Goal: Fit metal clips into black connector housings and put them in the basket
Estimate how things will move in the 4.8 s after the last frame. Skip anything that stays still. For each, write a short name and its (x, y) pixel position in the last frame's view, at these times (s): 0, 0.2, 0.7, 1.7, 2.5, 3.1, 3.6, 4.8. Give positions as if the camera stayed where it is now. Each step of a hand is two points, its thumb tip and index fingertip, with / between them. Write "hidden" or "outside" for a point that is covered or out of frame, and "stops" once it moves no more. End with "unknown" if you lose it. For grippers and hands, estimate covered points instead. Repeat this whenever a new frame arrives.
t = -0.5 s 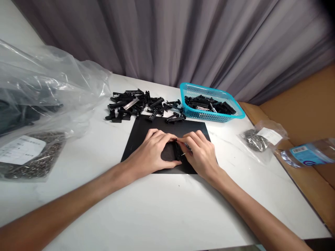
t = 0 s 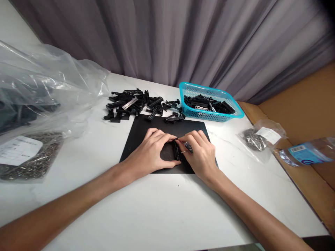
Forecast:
thin metal pick tool: (184, 152) (182, 154) (183, 158) (197, 145) (183, 140) (182, 140) hidden (207, 128)
left hand: (178, 161)/(176, 142) (179, 162)/(176, 142) (179, 163)/(179, 142) (180, 163)/(179, 141) (180, 163)/(178, 141) (180, 162)/(178, 139) (176, 158)/(174, 138) (147, 121)/(151, 122)
right hand: (180, 139)/(181, 143) (182, 141)/(179, 144) (182, 143)/(180, 148) (202, 127)/(190, 140) (186, 140)/(184, 140) (184, 141)/(181, 144) (183, 145)/(181, 149) (202, 125)/(201, 115)

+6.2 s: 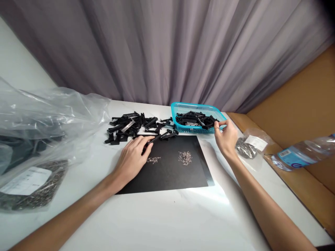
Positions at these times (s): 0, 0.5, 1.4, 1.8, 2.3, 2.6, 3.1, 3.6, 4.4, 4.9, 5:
black connector housing with metal strip: (150, 142) (152, 141) (155, 143) (156, 143) (167, 154) (166, 156) (164, 159) (165, 159) stops
thin metal pick tool: (222, 128) (210, 138) (185, 161) (185, 163) (186, 167) (188, 168) (187, 167) (185, 167) hidden hidden hidden
left hand: (151, 143)/(154, 138) (153, 144)/(153, 139) (154, 145)/(157, 139) (156, 146)/(161, 140) (164, 157)/(170, 150) (170, 165)/(168, 152) (170, 168)/(169, 154) (170, 170)/(170, 147) (170, 170)/(167, 146) stops
right hand: (217, 122)/(218, 126) (212, 122)/(211, 123) (180, 160)/(176, 153) (186, 150)/(184, 151) (174, 162)/(172, 160) (176, 160)/(169, 160) (176, 163)/(174, 163) (176, 161)/(173, 164) (176, 161)/(175, 153) (176, 160)/(174, 159) (176, 160)/(174, 159)

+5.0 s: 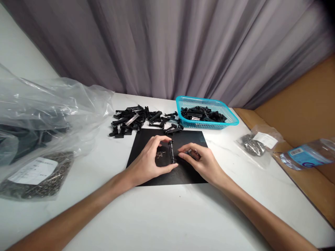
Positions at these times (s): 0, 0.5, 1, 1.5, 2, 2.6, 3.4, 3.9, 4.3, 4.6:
black connector housing with metal strip: (171, 152) (174, 160) (175, 160) (175, 161) (175, 161) (173, 162) (176, 162) stops
left hand: (176, 164)/(171, 141) (177, 174)/(174, 152) (179, 174)/(175, 152) (180, 174)/(174, 152) (177, 173)/(174, 152) (178, 174)/(174, 153) (179, 175)/(176, 154) (180, 177)/(177, 155) stops
right hand: (181, 154)/(179, 153) (183, 150)/(183, 150) (180, 150)/(179, 150) (178, 150)/(176, 151) (177, 151)/(174, 151) (177, 154)/(173, 158) (179, 150)/(177, 151) (177, 151)/(178, 152) (173, 150)/(181, 153) (182, 142)/(183, 148)

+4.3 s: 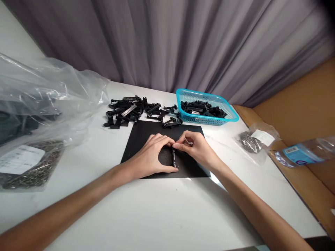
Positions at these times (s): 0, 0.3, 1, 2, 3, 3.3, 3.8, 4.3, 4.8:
black connector housing with metal strip: (174, 157) (174, 156) (174, 157) (151, 120) (161, 135) (162, 135) (167, 143) (169, 147) (168, 146)
left hand: (178, 170)/(175, 149) (178, 171)/(175, 148) (178, 171)/(176, 148) (160, 128)/(149, 113) (167, 144)/(160, 125) (167, 145)/(161, 126) (170, 152)/(170, 133) (172, 155)/(172, 135) (168, 153)/(172, 135)
right hand: (171, 144)/(178, 147) (180, 136)/(180, 142) (184, 140)/(181, 145) (173, 150)/(164, 142) (176, 149)/(174, 147) (172, 157)/(169, 148) (180, 148)/(175, 145) (180, 148)/(178, 151) (171, 156)/(171, 157)

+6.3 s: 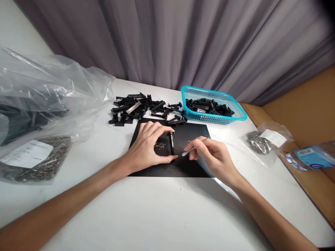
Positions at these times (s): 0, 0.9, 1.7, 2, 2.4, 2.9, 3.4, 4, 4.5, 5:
black connector housing with metal strip: (172, 144) (168, 146) (167, 137) (167, 139) (167, 140) stops
thin metal pick tool: (188, 151) (174, 158) hidden hidden hidden hidden hidden hidden hidden hidden
left hand: (175, 154)/(173, 134) (170, 153)/(169, 137) (171, 147)/(166, 129) (171, 148)/(167, 129) (171, 150)/(168, 131) (169, 149)/(167, 131) (165, 148)/(165, 130) (165, 147)/(165, 129) (167, 149)/(168, 131) (167, 149)/(167, 131)
right hand: (193, 141)/(185, 152) (181, 157)/(173, 159) (225, 110)/(222, 104) (226, 105)/(220, 102) (227, 105)/(223, 103) (222, 92)/(222, 93) (231, 100)/(235, 104) (220, 100)/(221, 100) (215, 103)/(215, 102) (213, 104)/(214, 103)

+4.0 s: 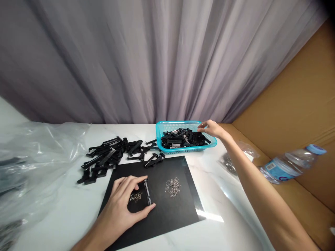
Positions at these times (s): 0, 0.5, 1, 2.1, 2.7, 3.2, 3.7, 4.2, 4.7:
black connector housing with metal strip: (148, 192) (149, 195) (149, 193) (149, 193) (149, 193) (148, 190) (158, 167) (169, 152) (166, 139)
black connector housing: hidden hidden hidden (191, 126) (181, 133) (197, 127) (201, 135) hidden hidden
left hand: (149, 200)/(146, 179) (150, 203)/(149, 182) (151, 202)/(149, 180) (151, 203)/(149, 181) (152, 202)/(149, 180) (151, 198)/(149, 177) (163, 177)/(161, 155) (173, 162)/(169, 143) (172, 145)/(168, 134)
right hand: (197, 130)/(198, 129) (194, 132)/(195, 130) (193, 133)/(194, 131) (189, 124)/(192, 123) (180, 136)/(182, 130) (194, 131)/(195, 127) (202, 136)/(203, 134) (201, 133)/(203, 132) (192, 146)/(193, 142)

